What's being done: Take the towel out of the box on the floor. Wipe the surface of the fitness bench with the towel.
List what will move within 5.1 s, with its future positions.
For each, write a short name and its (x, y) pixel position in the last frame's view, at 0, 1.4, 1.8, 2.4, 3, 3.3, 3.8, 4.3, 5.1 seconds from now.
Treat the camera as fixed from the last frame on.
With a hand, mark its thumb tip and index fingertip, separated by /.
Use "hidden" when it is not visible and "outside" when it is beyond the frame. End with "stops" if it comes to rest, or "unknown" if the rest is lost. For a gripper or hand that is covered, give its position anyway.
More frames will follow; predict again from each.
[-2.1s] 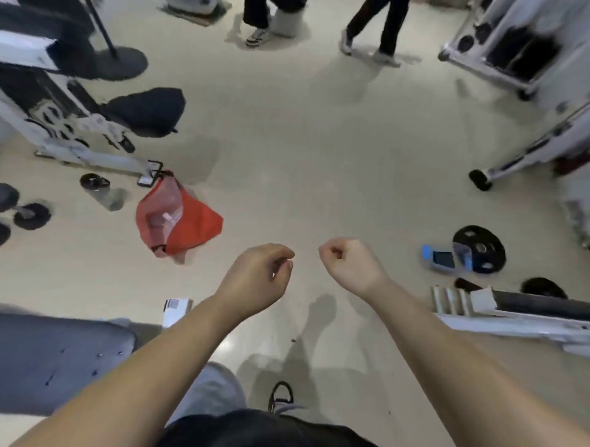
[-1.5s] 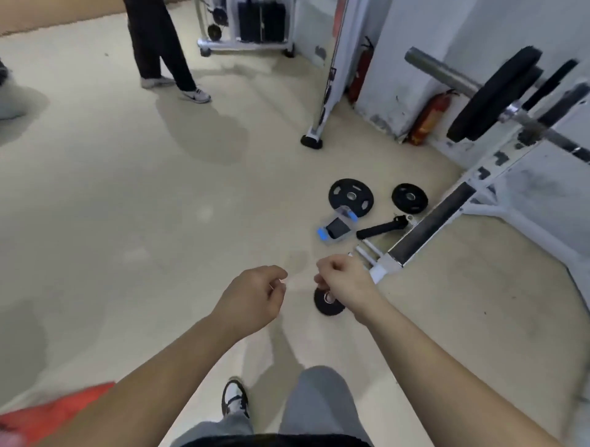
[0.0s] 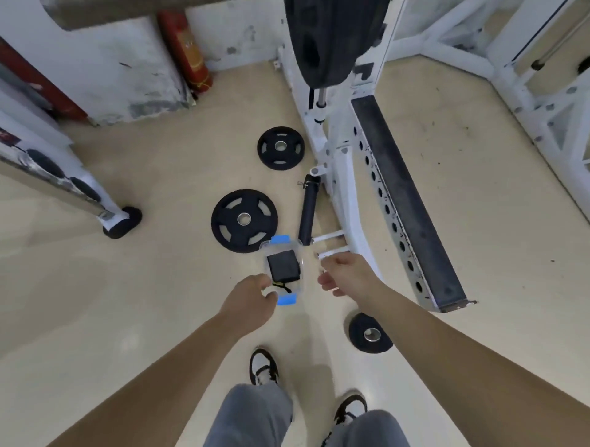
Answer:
grey and green towel: (284, 266) (295, 263) (345, 264) outside hidden hidden hidden hidden hidden
left hand: (272, 291)/(271, 281) (297, 257)/(292, 259) (351, 264)/(351, 261) outside unknown
right hand: (328, 262)/(323, 269) (316, 264)/(309, 267) (361, 253)/(349, 259) outside unknown

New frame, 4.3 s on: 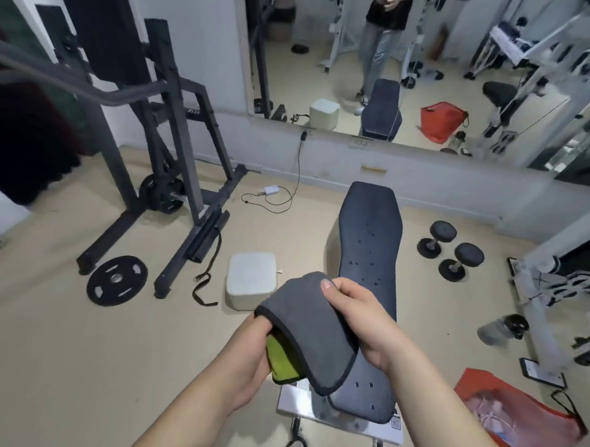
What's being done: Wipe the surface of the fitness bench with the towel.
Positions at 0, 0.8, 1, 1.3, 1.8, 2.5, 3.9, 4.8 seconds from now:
grey and green towel: (306, 332) (302, 171) (318, 160) (355, 168) (395, 163) (383, 169) (362, 207) (375, 200)
left hand: (290, 305)/(304, 301) (294, 158)/(307, 164) (312, 147)/(327, 154) (355, 155)/(366, 165) (387, 152)/(387, 162) (369, 151)/(368, 152) (346, 202)/(352, 201) (351, 200)/(356, 198)
right hand: (320, 282)/(324, 302) (323, 154)/(318, 167) (341, 140)/(335, 151) (368, 149)/(365, 161) (404, 147)/(399, 157) (389, 160)/(388, 174) (351, 209)/(360, 209) (366, 199)/(377, 198)

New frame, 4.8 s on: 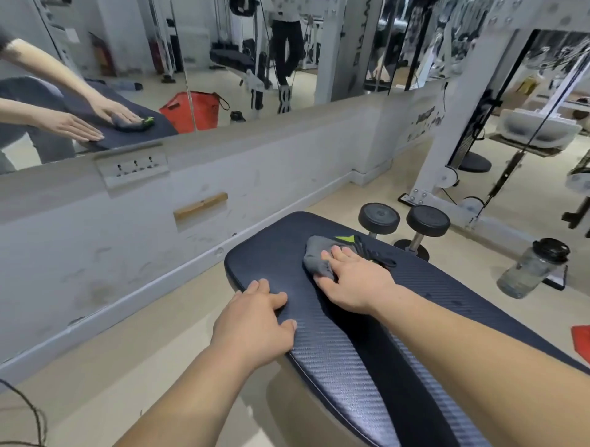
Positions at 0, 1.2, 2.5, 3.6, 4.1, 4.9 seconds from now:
grey and green towel: (334, 254) (310, 229) (328, 297) (412, 262) (406, 261) (438, 272)
left hand: (296, 316)/(289, 293) (280, 295)/(254, 278) (323, 321)/(333, 279) (423, 284)/(421, 256) (398, 274)/(403, 249) (453, 301)/(438, 283)
right hand: (319, 272)/(325, 246) (304, 245)/(307, 224) (337, 310)/(325, 295) (422, 276)/(445, 278) (428, 269)/(442, 286) (494, 330)/(512, 332)

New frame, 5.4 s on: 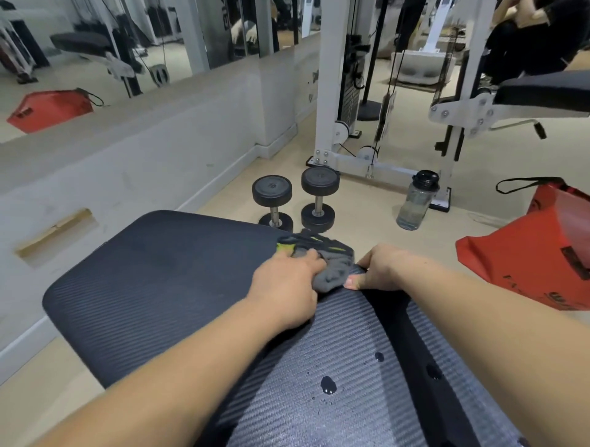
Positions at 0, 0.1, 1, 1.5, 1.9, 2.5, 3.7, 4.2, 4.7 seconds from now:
grey and green towel: (318, 258) (315, 260) (256, 260) (275, 307) (260, 310) (231, 306) (295, 329) (270, 321) (310, 339)
left hand: (308, 285)/(324, 262) (289, 272)/(315, 247) (237, 286)/(253, 257) (260, 340)/(281, 308) (254, 345)/(264, 324) (229, 339)/(224, 323) (300, 358)/(282, 346) (289, 354)/(268, 331) (343, 380)/(314, 367)
right hand: (342, 278)/(362, 270) (341, 278)/(361, 272) (339, 278)/(358, 274) (366, 325)/(360, 322) (350, 327)/(334, 325) (327, 338)/(319, 334) (436, 342)/(408, 333) (420, 338)/(406, 332) (472, 336)/(447, 330)

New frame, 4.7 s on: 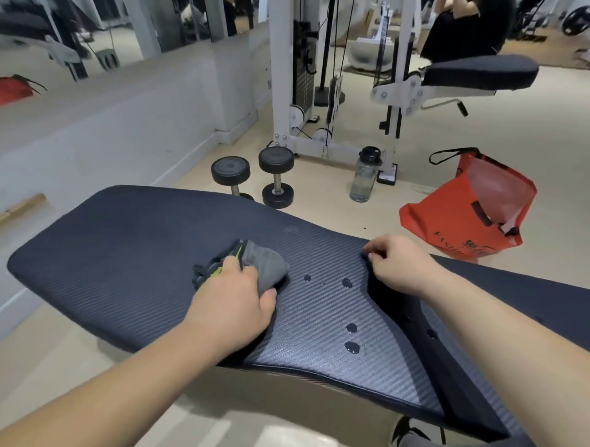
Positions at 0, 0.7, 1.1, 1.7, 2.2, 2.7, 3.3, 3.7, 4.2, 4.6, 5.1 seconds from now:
grey and green towel: (249, 265) (317, 233) (312, 230) (329, 257) (317, 253) (333, 288) (356, 313) (351, 301) (338, 234) (379, 234) (401, 278)
left hand: (274, 289)/(254, 286) (328, 249)/(316, 244) (319, 249)/(312, 240) (322, 274)/(325, 261) (320, 270)/(313, 270) (344, 317)/(332, 310) (348, 338)/(350, 316) (344, 326)/(340, 305) (352, 248)/(334, 243) (382, 253)/(369, 245) (415, 308)/(400, 295)
right hand: (375, 255)/(360, 255) (416, 259)/(389, 243) (415, 262)/(388, 246) (395, 263)/(396, 260) (383, 294)/(410, 268) (383, 292)/(409, 268) (381, 291)/(408, 266) (420, 254)/(415, 257) (444, 258)/(440, 278) (451, 250)/(465, 279) (458, 256)/(446, 265)

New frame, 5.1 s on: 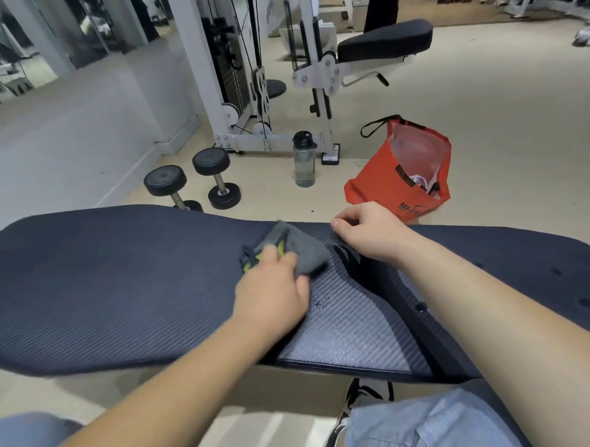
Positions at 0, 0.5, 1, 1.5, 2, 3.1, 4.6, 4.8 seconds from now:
grey and green towel: (290, 251) (302, 277) (267, 288) (267, 241) (265, 254) (350, 249) (357, 279) (370, 281)
left hand: (304, 275)/(294, 266) (317, 313)/(305, 294) (266, 273)/(264, 286) (207, 253)/(220, 237) (268, 291)/(276, 245) (386, 273)/(364, 259) (411, 313)/(374, 284) (391, 298)/(363, 277)
right hand: (335, 220)/(331, 230) (322, 233)/(324, 241) (277, 308)/(250, 259) (258, 261)/(269, 241) (287, 258)/(283, 241) (472, 244)/(453, 228) (426, 275)/(431, 250) (425, 275)/(434, 244)

